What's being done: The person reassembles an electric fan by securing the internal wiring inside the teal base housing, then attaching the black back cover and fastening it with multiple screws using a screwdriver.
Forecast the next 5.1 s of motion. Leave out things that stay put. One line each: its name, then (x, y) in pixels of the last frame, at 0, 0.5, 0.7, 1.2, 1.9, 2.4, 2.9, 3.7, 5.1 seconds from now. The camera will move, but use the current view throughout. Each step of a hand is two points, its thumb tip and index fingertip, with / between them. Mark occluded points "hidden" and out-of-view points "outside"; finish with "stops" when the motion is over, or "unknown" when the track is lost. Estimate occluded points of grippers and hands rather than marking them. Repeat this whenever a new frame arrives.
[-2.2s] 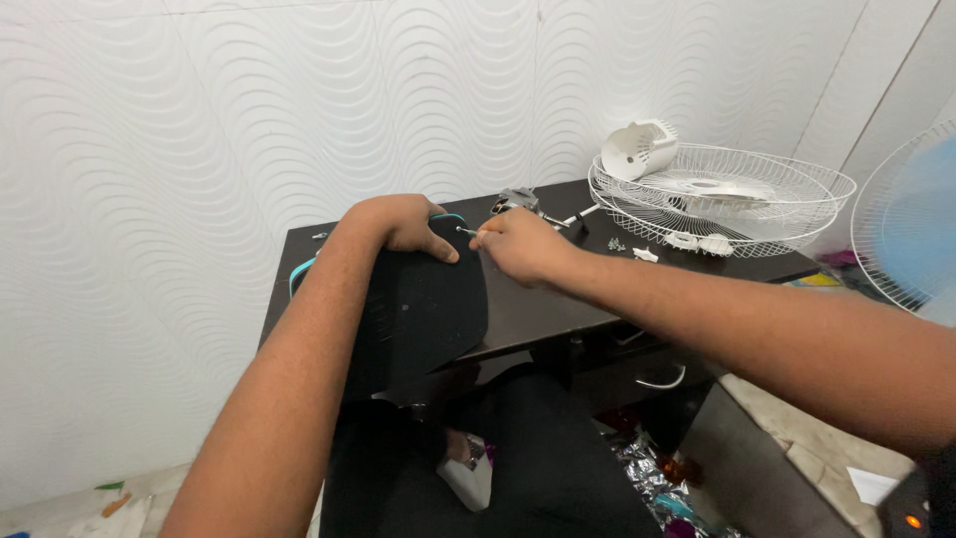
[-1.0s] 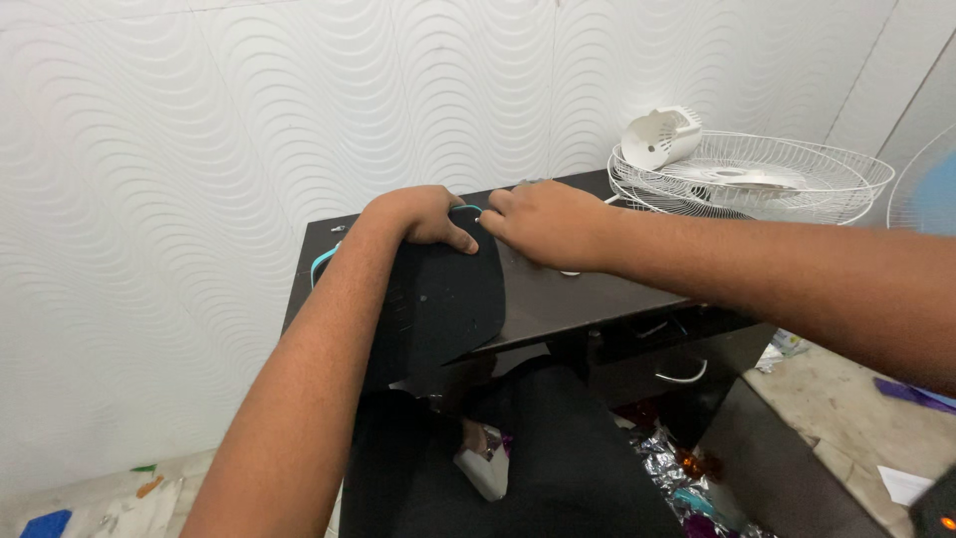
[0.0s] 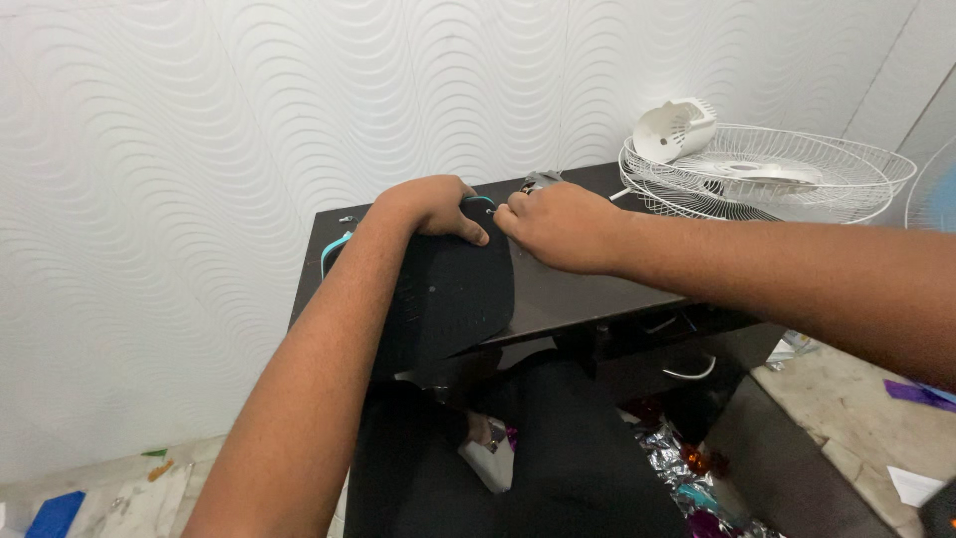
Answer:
right hand: (527, 239)/(513, 216) (532, 237)/(522, 218) (512, 224)/(512, 216) (511, 212)/(516, 211) (510, 207)/(512, 219) (521, 231)/(519, 219) (529, 232)/(505, 211) (528, 239)/(503, 213) (505, 213)/(504, 220)

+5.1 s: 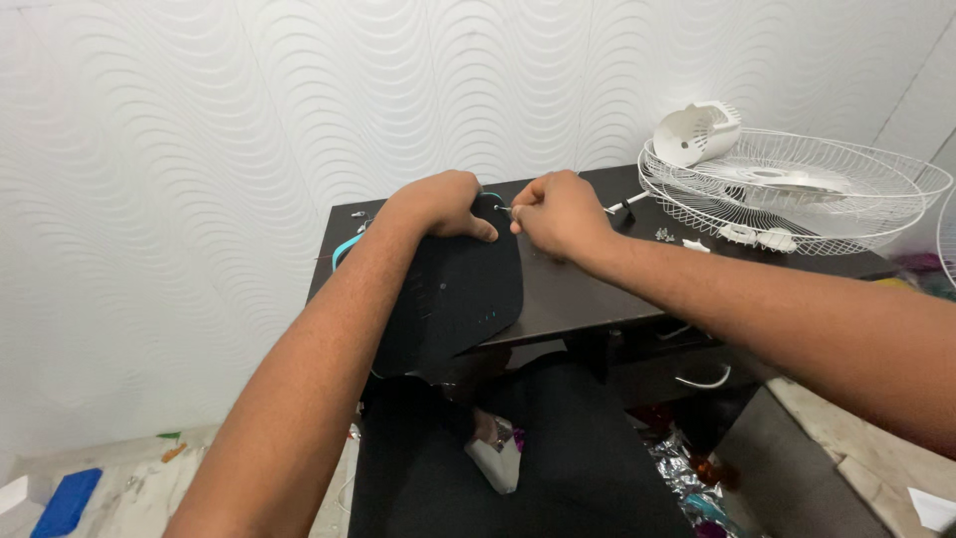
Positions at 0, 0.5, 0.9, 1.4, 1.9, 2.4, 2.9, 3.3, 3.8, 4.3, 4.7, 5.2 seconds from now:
teal fan base with black cover: (442, 285) (441, 284) (431, 268) (410, 255) (394, 241) (388, 240) (398, 238) (394, 244) (319, 212) (441, 208) (420, 211) (427, 222)
green screwdriver: (514, 211) (656, 220) (694, 239) (674, 248) (621, 248) (609, 251) (619, 243) (574, 265) stops
small silver screw: (496, 208) (492, 203) (478, 190) (418, 160) (316, 177) (305, 183) (326, 175) (317, 181) (163, 147) (337, 128) (347, 153) (358, 176)
small silver screw: hidden hidden hidden hidden hidden hidden hidden hidden hidden (438, 317) (391, 310) (399, 318)
left hand: (489, 243)/(467, 215) (485, 238)/(465, 212) (478, 221)/(461, 194) (428, 187)/(411, 168) (342, 188)/(342, 189) (306, 251)/(341, 248) (331, 254)/(352, 266) (330, 264)/(358, 270) (259, 265)/(283, 259) (371, 251)/(387, 256) (378, 247)/(385, 276) (393, 258)/(386, 296)
right hand: (519, 210)/(517, 217) (626, 249)/(620, 237) (628, 273)/(628, 258) (621, 272)/(629, 252) (619, 258)/(618, 251) (618, 256)/(614, 250) (614, 257)/(623, 255) (623, 253)/(633, 255) (685, 247)/(688, 246) (447, 324)/(448, 315) (400, 317)/(397, 306) (402, 321)/(402, 314)

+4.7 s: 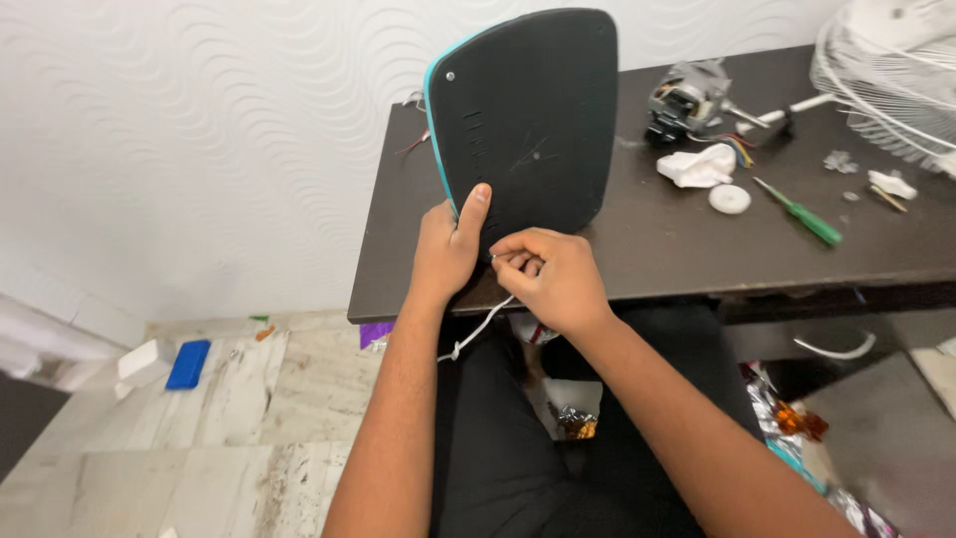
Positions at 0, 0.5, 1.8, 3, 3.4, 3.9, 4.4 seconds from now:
small silver screw: (450, 75) (460, 101) stops
left hand: (482, 185)/(483, 217) (491, 198)/(480, 239) (500, 207)/(493, 228) stops
right hand: (502, 263)/(498, 251) (502, 267)/(501, 259) (503, 266)/(511, 262) (506, 267)/(509, 260) (506, 269)/(510, 264) (502, 273)/(517, 272) (503, 273)/(519, 269)

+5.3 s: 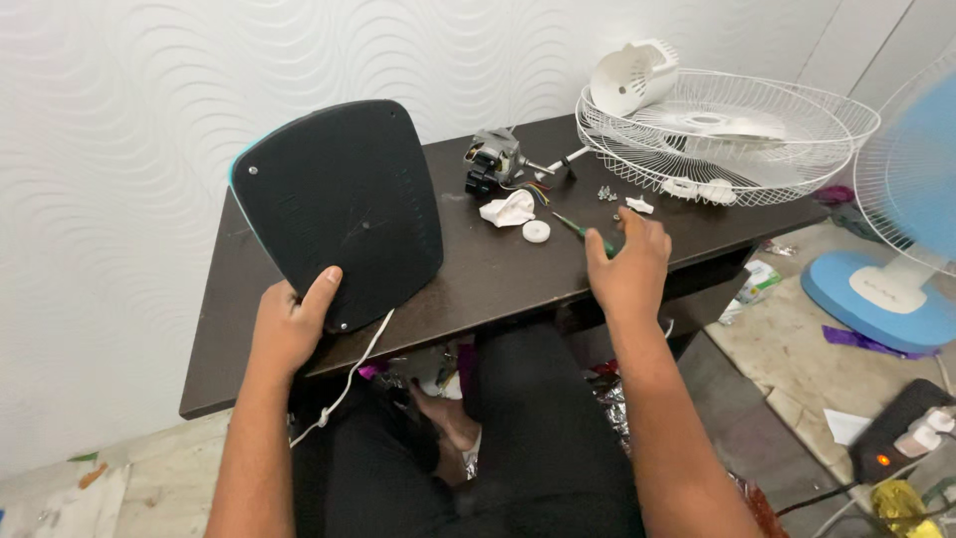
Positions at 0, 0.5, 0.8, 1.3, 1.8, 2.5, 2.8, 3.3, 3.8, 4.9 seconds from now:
green screwdriver: (584, 235) (488, 266) (385, 356) (390, 350) (394, 353) (379, 345) (378, 346) (380, 345) (376, 343) (365, 338)
left hand: (333, 273)/(332, 290) (336, 272)/(335, 282) (331, 271)/(334, 280) (336, 274)/(337, 283) (337, 274)/(338, 289) (337, 274)/(338, 283) (337, 273)/(338, 281) (341, 274)/(341, 281) (347, 278)/(340, 282) (353, 278)/(340, 278)
right hand: (590, 235)/(609, 219) (496, 268)/(496, 262) (382, 364)/(382, 346) (389, 360)/(394, 343) (389, 364)/(397, 344) (383, 354)/(383, 341) (366, 354)/(374, 336) (371, 353)/(390, 341) (372, 356)/(388, 336) (377, 350)/(380, 346)

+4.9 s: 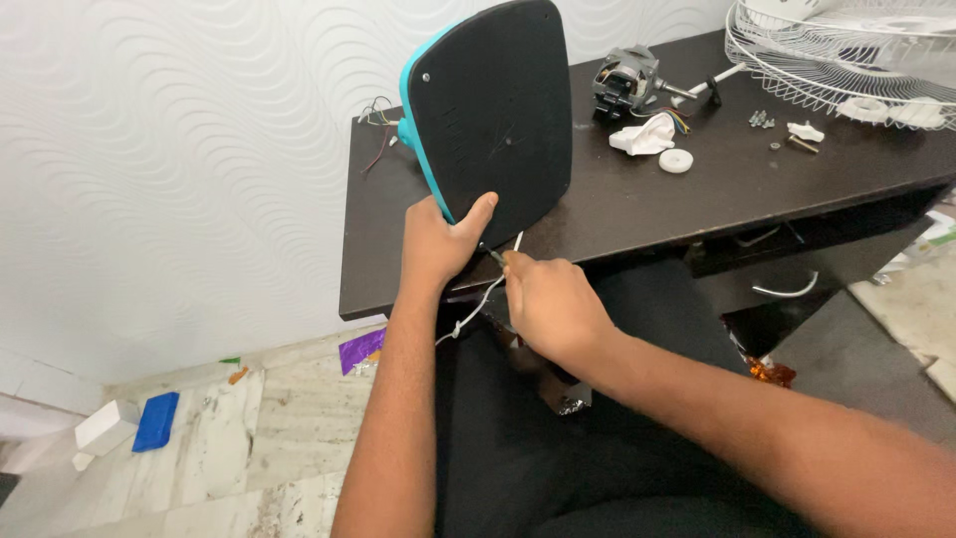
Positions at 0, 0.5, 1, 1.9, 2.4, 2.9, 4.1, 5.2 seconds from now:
teal fan base with black cover: (497, 130) (495, 138) (482, 141) (474, 149) (484, 137) (491, 145) (557, 113) (540, 123)
green screwdriver: (502, 260) (502, 263) (569, 201) (619, 200) stops
small silver screw: (426, 76) (426, 76) (397, 72) (406, 57) (429, 31) (464, 23) outside (600, 20)
small silver screw: (482, 245) (478, 251) (466, 252) hidden hidden hidden (476, 115) (449, 111)
left hand: (492, 198)/(475, 199) (490, 204)/(472, 205) (475, 201)/(458, 206) (437, 180)/(436, 215) (441, 206)/(411, 188) (429, 207)/(403, 186) (498, 233)/(496, 226) (486, 195)/(470, 180)
right hand: (511, 274)/(511, 270) (517, 262)/(495, 273) (579, 213)/(568, 194) (601, 217)/(601, 195) (629, 227)/(640, 203) (793, 114)/(791, 108) (769, 129)/(767, 117) (760, 133)/(761, 121)

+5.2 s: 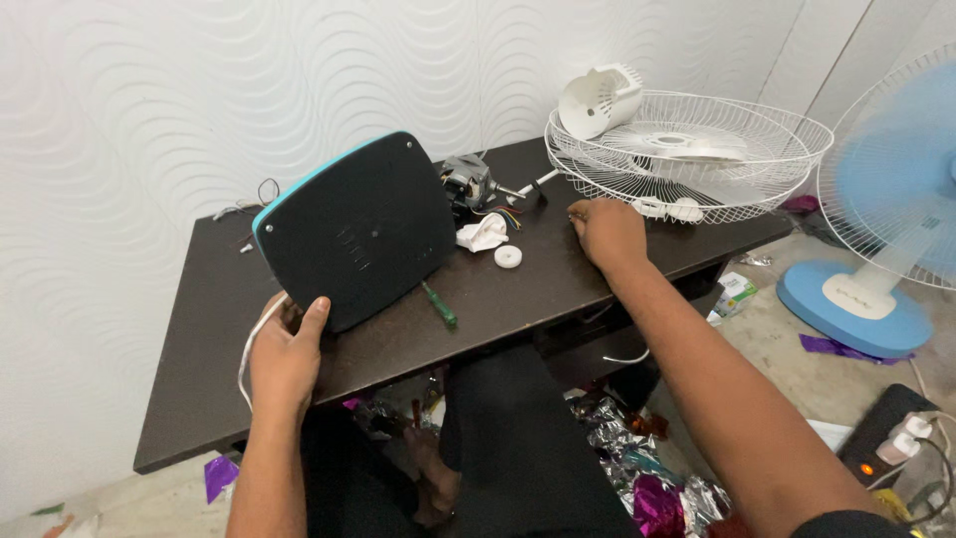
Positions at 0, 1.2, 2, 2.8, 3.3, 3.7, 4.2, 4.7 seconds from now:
teal fan base with black cover: (364, 232) (331, 251) (330, 254) (334, 249) stops
small silver screw: (409, 143) (389, 169) (397, 166) stops
small silver screw: (269, 227) (221, 237) (232, 234) stops
small silver screw: hidden (442, 252) (430, 276) (434, 270) stops
left hand: (324, 299)/(311, 283) (276, 291)/(269, 291) (275, 290)/(265, 287) (282, 289)/(271, 293) (286, 290)/(278, 293) (292, 290)/(284, 298) stops
right hand: (572, 220)/(572, 210) (444, 250)/(449, 248) (435, 279)/(437, 276) (441, 272)/(442, 267) stops

